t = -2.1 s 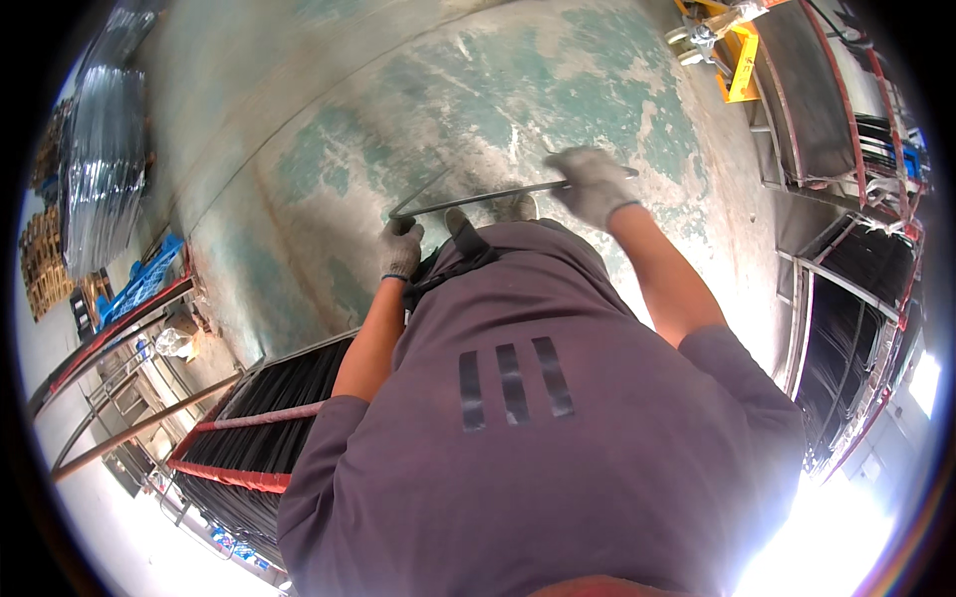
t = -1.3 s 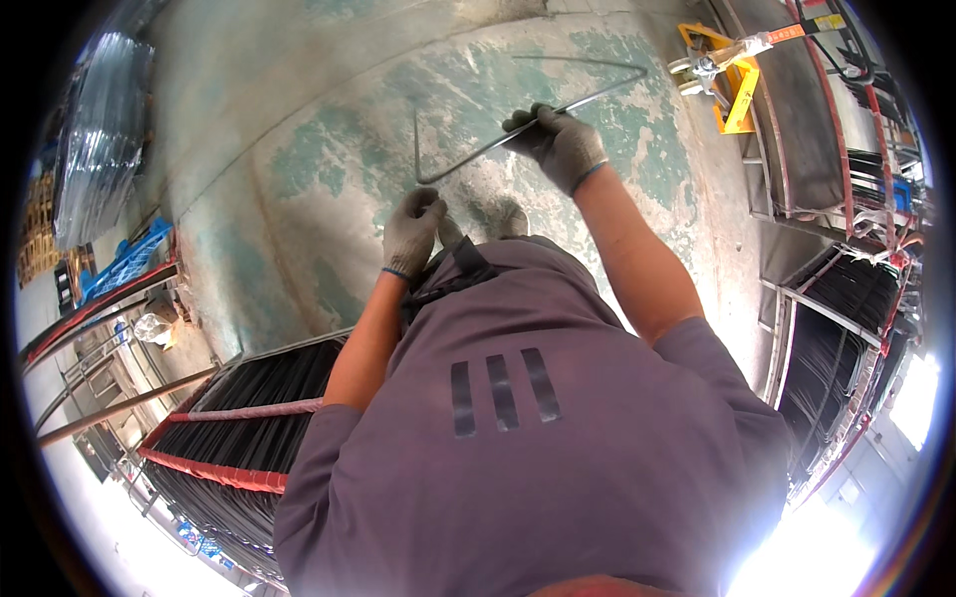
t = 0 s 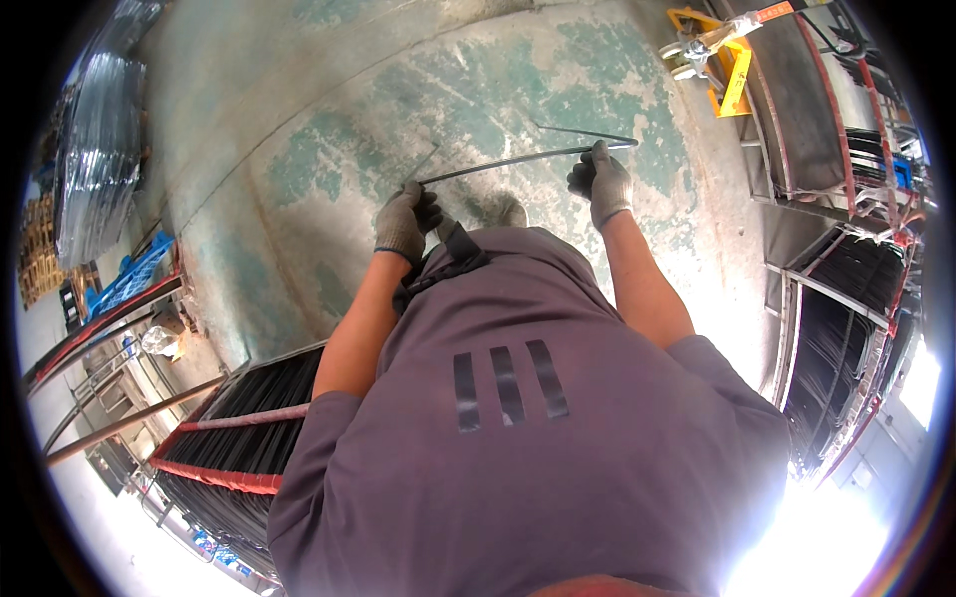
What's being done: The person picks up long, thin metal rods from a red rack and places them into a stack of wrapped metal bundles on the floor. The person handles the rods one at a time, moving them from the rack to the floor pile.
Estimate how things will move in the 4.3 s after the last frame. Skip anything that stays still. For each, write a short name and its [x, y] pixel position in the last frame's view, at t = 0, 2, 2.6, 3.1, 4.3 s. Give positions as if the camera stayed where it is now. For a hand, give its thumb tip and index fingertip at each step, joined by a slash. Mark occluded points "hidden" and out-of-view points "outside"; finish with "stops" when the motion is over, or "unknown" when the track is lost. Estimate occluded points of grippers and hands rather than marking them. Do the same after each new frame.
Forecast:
left hand: [411, 181]/[423, 190] [410, 177]/[422, 188] [408, 175]/[421, 189] [408, 176]/[422, 189] [430, 215]/[424, 212]

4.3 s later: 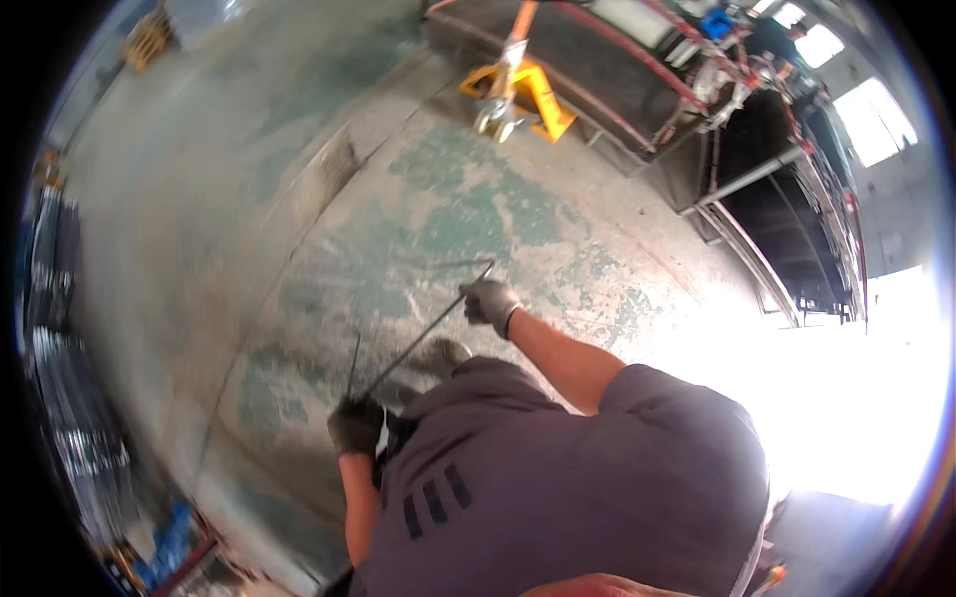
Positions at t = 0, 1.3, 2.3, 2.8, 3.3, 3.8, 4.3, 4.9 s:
U-shaped black metal rod: [426, 331] [503, 366] [367, 419] [468, 401] [377, 460] [371, 455] outside outside
left hand: [376, 404]/[371, 404] [231, 311]/[252, 311] [158, 372]/[183, 355] [177, 357]/[196, 354] [156, 358]/[182, 349] [269, 498]/[272, 497] outside unknown
right hand: [463, 283]/[465, 293] [487, 171]/[479, 191] [487, 144]/[464, 156] [507, 159]/[477, 179] [444, 85]/[429, 89] outside [136, 173]/[145, 179] [156, 533]/[164, 539]

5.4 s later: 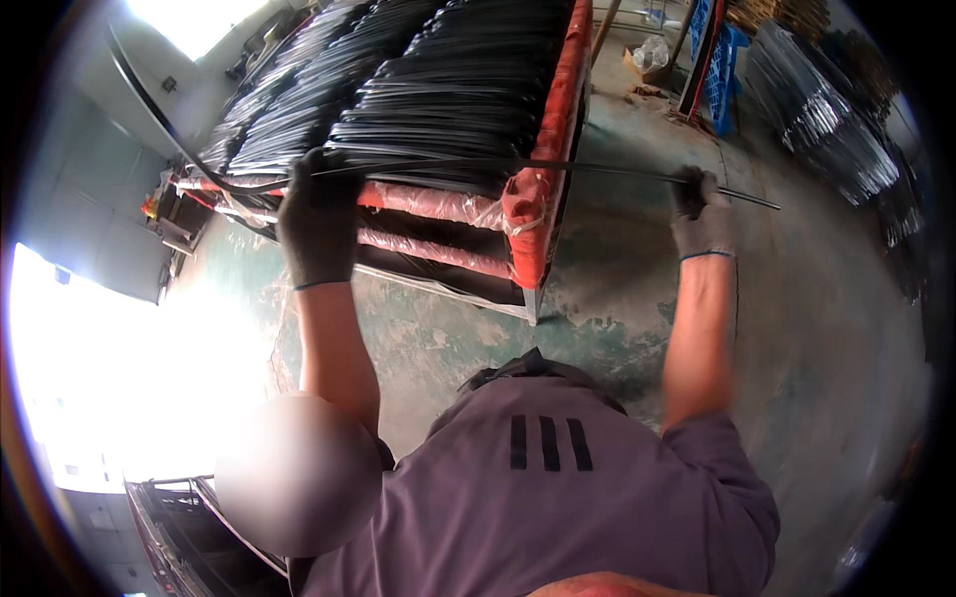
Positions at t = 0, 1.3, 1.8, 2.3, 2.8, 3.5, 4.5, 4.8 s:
U-shaped black metal rod: [167, 128] [211, 272] [175, 212] [196, 215] [191, 206] [193, 220] [130, 211] [130, 208]
left hand: [302, 168]/[320, 155] [168, 173]/[172, 158] [118, 128]/[117, 113] [141, 153]/[143, 131] [160, 169]/[154, 156] [164, 175]/[160, 164] [124, 177]/[127, 171] [124, 182]/[129, 175]
right hand: [711, 175]/[700, 169] [710, 197]/[666, 182] unknown

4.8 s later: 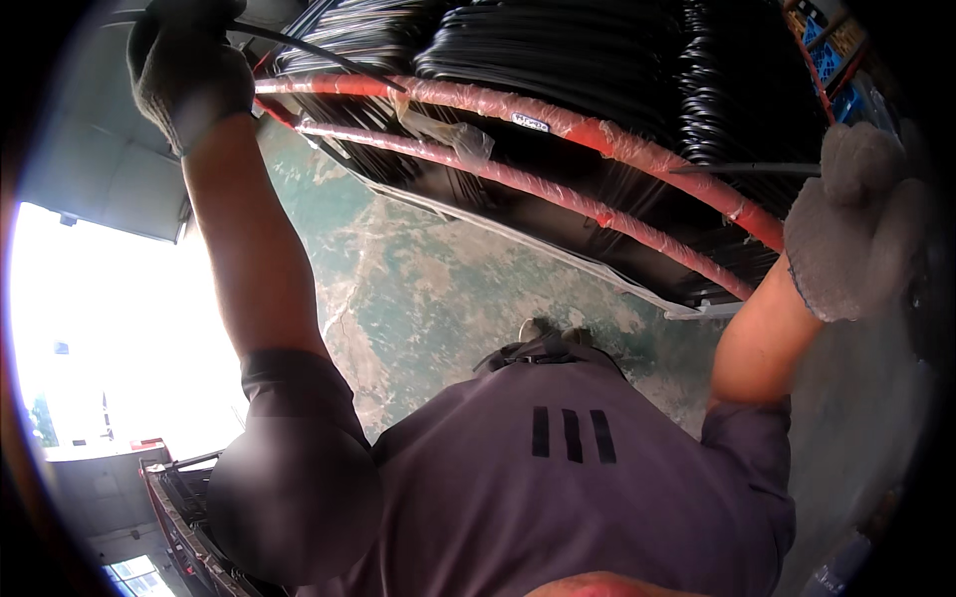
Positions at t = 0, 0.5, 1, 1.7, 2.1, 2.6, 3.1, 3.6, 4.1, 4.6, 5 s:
U-shaped black metal rod: [296, 43] [248, 62] [167, 88] [195, 89] [213, 75] [203, 45] hidden hidden hidden hidden hidden
left hand: [207, 21]/[229, 3] [195, 29]/[196, 18] [164, 61]/[177, 42] [201, 59]/[202, 54] [213, 46]/[210, 38] [299, 49]/[303, 45] [276, 57]/[276, 48] [356, 27]/[355, 18] [395, 55]/[395, 46] [406, 290]/[403, 288] [517, 298]/[512, 295]
right hand: [896, 193]/[870, 209] [867, 138]/[836, 151] [678, 12]/[660, 50] outside/[449, 4] outside [524, 35]/[529, 39] [464, 66]/[466, 23] [454, 28]/[464, 8] [459, 64]/[488, 54] [572, 360]/[576, 358] [688, 415]/[687, 412]

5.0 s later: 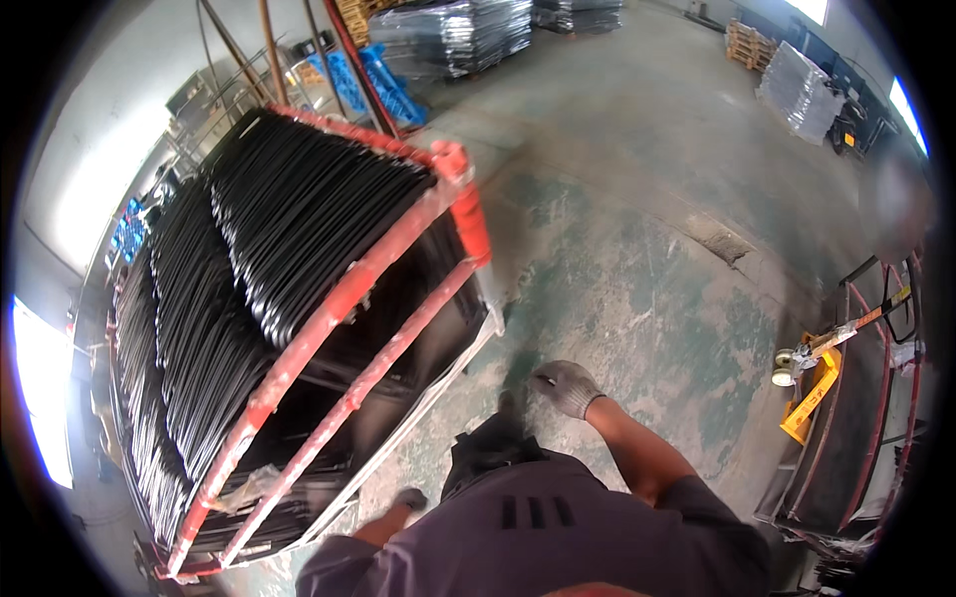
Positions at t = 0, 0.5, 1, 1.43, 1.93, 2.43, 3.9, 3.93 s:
left hand: [417, 485]/[415, 487] [598, 300]/[594, 301] [591, 219]/[585, 224] [619, 160]/[616, 167] [578, 100]/[574, 106] [573, 71]/[572, 78] [511, 18]/[511, 20] [508, 18]/[508, 20]
right hand: [536, 382]/[538, 378] [732, 306]/[731, 311] [699, 329]/[698, 339] [714, 153]/[712, 157] [678, 184]/[680, 192] [625, 58]/[628, 62] outside outside

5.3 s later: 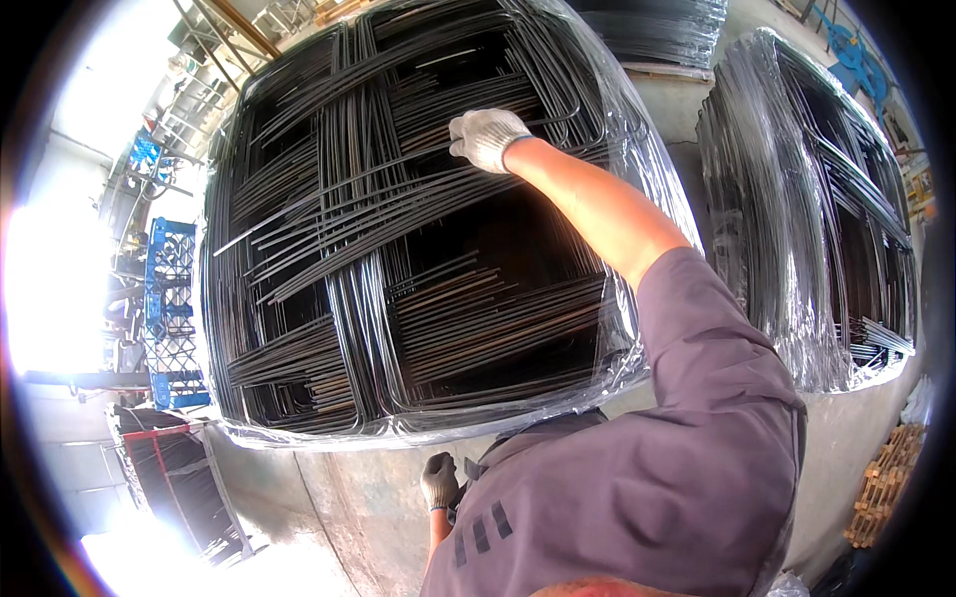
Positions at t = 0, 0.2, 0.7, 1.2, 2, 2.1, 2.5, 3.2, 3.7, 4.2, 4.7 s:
U-shaped black metal rod: [556, 72] [570, 93] [569, 96] [557, 86] [589, 171] [614, 235] [591, 489] outside outside outside outside
left hand: [448, 458]/[448, 456] [444, 452]/[445, 449] [448, 459]/[447, 457] [443, 455]/[445, 453] [452, 450]/[452, 446] [448, 452]/[451, 446] [426, 516]/[444, 498] outside/[471, 587] [556, 592]/[575, 584] outside/[596, 596] [622, 591]/[636, 579]
right hand: [456, 149]/[465, 143] [479, 159]/[481, 156] [562, 117]/[579, 107] [544, 96]/[549, 104] [575, 258]/[571, 256] [565, 351]/[570, 344] [496, 532]/[505, 529] [757, 535]/[734, 526] outside outside outside

